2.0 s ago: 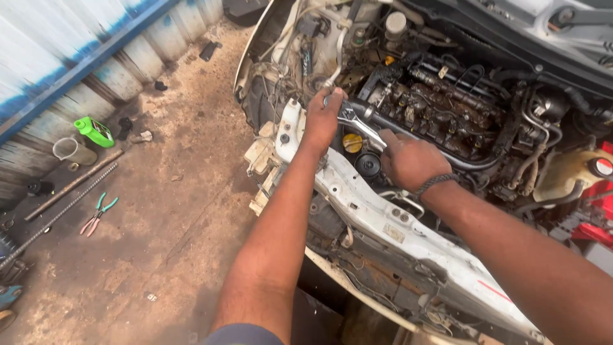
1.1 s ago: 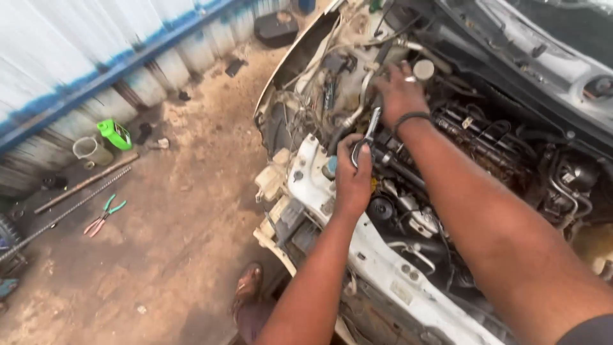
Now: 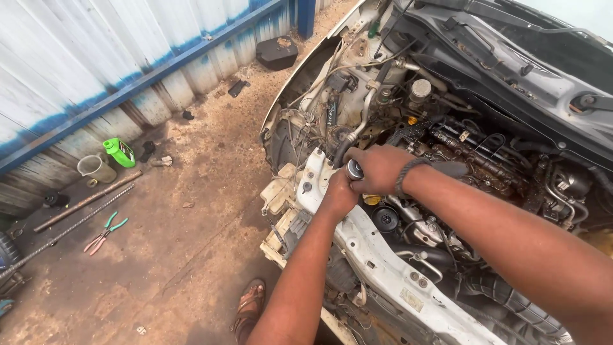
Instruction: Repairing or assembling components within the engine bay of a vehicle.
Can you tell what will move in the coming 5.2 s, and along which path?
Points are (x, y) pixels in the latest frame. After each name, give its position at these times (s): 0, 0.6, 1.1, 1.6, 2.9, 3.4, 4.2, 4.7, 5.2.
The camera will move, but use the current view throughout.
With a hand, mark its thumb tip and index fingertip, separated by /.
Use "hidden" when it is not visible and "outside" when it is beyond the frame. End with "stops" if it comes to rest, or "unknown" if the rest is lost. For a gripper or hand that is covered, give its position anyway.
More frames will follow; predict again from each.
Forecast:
chrome ratchet wrench with black grip and socket extension: (407, 171) (382, 128) (408, 154) (369, 150) (357, 116) (354, 125) (352, 122) (380, 126) (403, 156)
left hand: (363, 175)/(365, 167) (315, 175)/(298, 147) (258, 210)/(258, 188) (278, 156)/(288, 152) (352, 162)/(362, 170) (352, 169)/(361, 178) (346, 177)/(365, 180) (335, 168)/(349, 178) (341, 173)/(344, 185)
right hand: (357, 180)/(348, 155) (365, 159)/(343, 155) (365, 174)/(347, 168) (371, 162)/(364, 142) unknown

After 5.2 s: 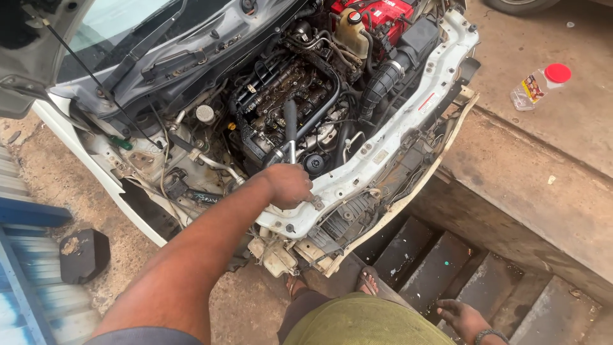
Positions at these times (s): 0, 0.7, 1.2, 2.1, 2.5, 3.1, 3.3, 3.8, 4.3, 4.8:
chrome ratchet wrench with black grip and socket extension: (292, 151) (257, 194) (262, 203) (260, 161) (263, 174) (306, 140) (321, 148) (334, 172) (329, 158) (327, 159)
left hand: (300, 202)/(307, 200) (319, 175)/(302, 177) (316, 176)/(308, 175) (315, 185)/(310, 172) (309, 174)/(305, 169) (301, 169)/(308, 164) (294, 159)/(308, 167) (308, 168)/(312, 176) (302, 162)/(310, 175) (302, 164)/(308, 173)
right hand: (440, 311)/(442, 305) (270, 239)/(265, 227) (236, 216)/(228, 219) (239, 137)/(250, 124) (217, 189)/(223, 179) (309, 113)/(332, 93) (318, 145)/(326, 131) (348, 175)/(338, 166) (346, 169)/(329, 158) (344, 176)/(327, 166)

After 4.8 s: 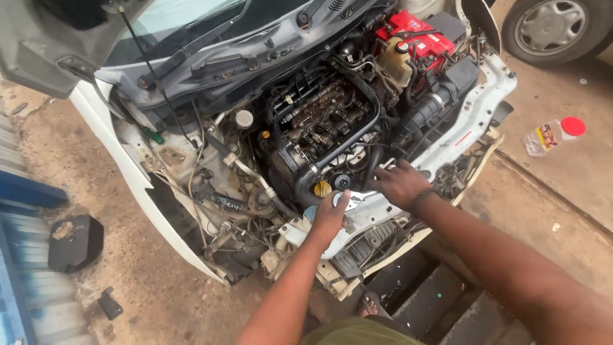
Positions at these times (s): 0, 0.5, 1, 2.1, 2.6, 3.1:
chrome ratchet wrench with black grip and socket extension: (372, 192) (370, 203) (335, 248) (373, 234) (376, 241) (319, 233)
left hand: (348, 195)/(349, 203) (350, 200)/(349, 208) (329, 205)/(331, 201) unknown
right hand: (387, 212)/(369, 199) (380, 215)/(367, 203) (328, 219)/(332, 206) (324, 191)/(327, 197) (322, 207)/(328, 209) (322, 189)/(323, 197)

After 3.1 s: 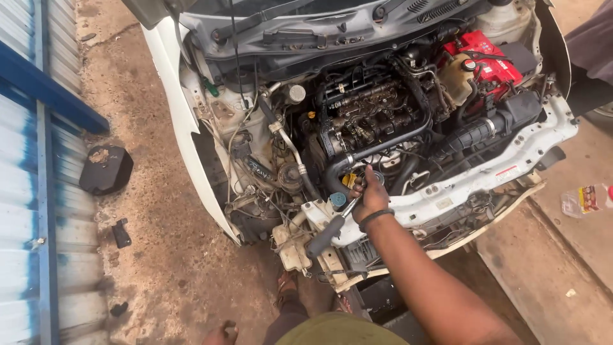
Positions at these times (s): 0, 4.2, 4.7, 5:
chrome ratchet wrench with black grip and socket extension: (346, 213) (366, 235) (355, 229) (389, 224)
right hand: (362, 172)/(360, 180) (367, 176)/(367, 183) (378, 175)/(373, 181) (355, 192)/(359, 201)

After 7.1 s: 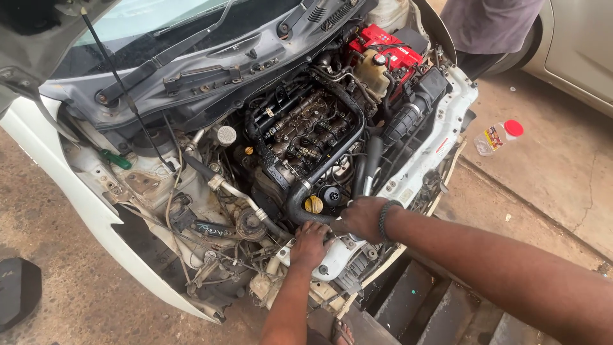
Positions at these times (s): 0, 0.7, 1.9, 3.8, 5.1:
chrome ratchet wrench with black grip and socket extension: (368, 189) (379, 257) (359, 235) hidden (386, 341)
left hand: (332, 242)/(326, 229) (331, 240)/(326, 227) (334, 242)/(327, 228) (227, 100)/(225, 87) outside
right hand: (360, 234)/(341, 228) (348, 231)/(347, 215) (345, 236)/(346, 224) unknown

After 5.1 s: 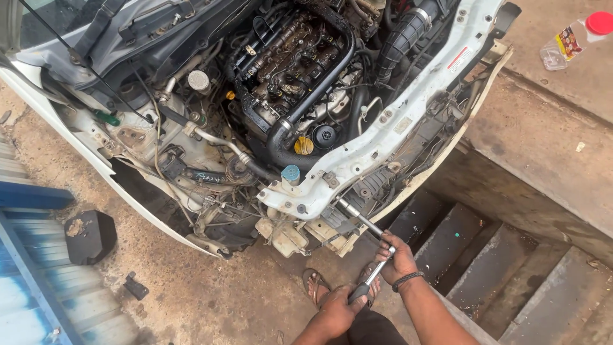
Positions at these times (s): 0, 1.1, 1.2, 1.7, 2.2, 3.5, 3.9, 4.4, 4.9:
chrome ratchet wrench with black grip and socket extension: (374, 273) (368, 270) (362, 271) (391, 241) (375, 272) (369, 269) (369, 267) (369, 272) (367, 272)
left hand: (364, 298)/(355, 288) (352, 294)/(341, 291) (350, 291)/(342, 287) (407, 259)/(396, 253) (356, 305)/(348, 285) (354, 207)/(360, 220) (353, 203)/(359, 215) (352, 209)/(358, 212) (352, 212)/(358, 220)
right hand: (385, 235)/(386, 232) (372, 231)/(373, 243) (373, 234)/(372, 245) (376, 241)/(377, 226) (377, 236)/(375, 236) (369, 253)/(370, 240) stops

